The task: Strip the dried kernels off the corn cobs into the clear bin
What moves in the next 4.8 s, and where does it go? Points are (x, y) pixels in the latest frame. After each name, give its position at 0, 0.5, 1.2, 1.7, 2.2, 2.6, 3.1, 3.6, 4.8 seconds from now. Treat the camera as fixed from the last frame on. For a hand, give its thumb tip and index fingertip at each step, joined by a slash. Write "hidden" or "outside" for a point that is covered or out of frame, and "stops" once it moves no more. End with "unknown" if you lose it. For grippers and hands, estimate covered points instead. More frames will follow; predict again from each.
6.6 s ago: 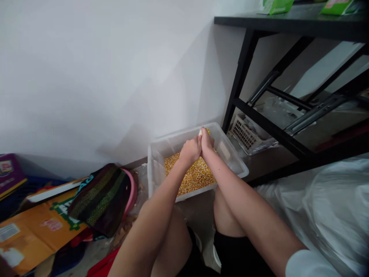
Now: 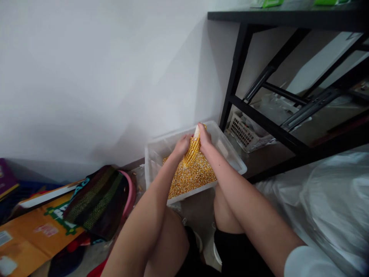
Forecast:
partly stripped yellow corn cob: (193, 148) (193, 149) (194, 150) (193, 150) (193, 146) (192, 144) (184, 150) (178, 157) (187, 181)
left hand: (192, 134)/(195, 139) (197, 140)/(194, 141) (194, 141)/(194, 140) (191, 140)/(192, 139) (195, 137)/(195, 141) (195, 138)/(194, 142) (185, 161)/(178, 154) (177, 169)/(174, 156) (186, 174)/(187, 169)
right hand: (198, 124)/(196, 131) (198, 124)/(195, 130) (196, 125)/(197, 134) (195, 125)/(195, 134) (201, 123)/(194, 130) (197, 122)/(202, 123) (204, 130)/(202, 128) (200, 144)/(198, 144) (193, 157)/(192, 156)

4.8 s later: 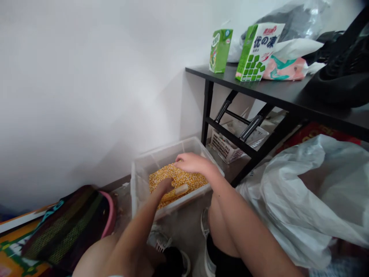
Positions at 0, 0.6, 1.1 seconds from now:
partly stripped yellow corn cob: (173, 194) (168, 201) (168, 201)
left hand: (173, 187)/(174, 182) (159, 175)/(161, 172) (163, 176)/(164, 174)
right hand: (176, 165)/(176, 165) (187, 148)/(183, 149) (197, 138)/(193, 132)

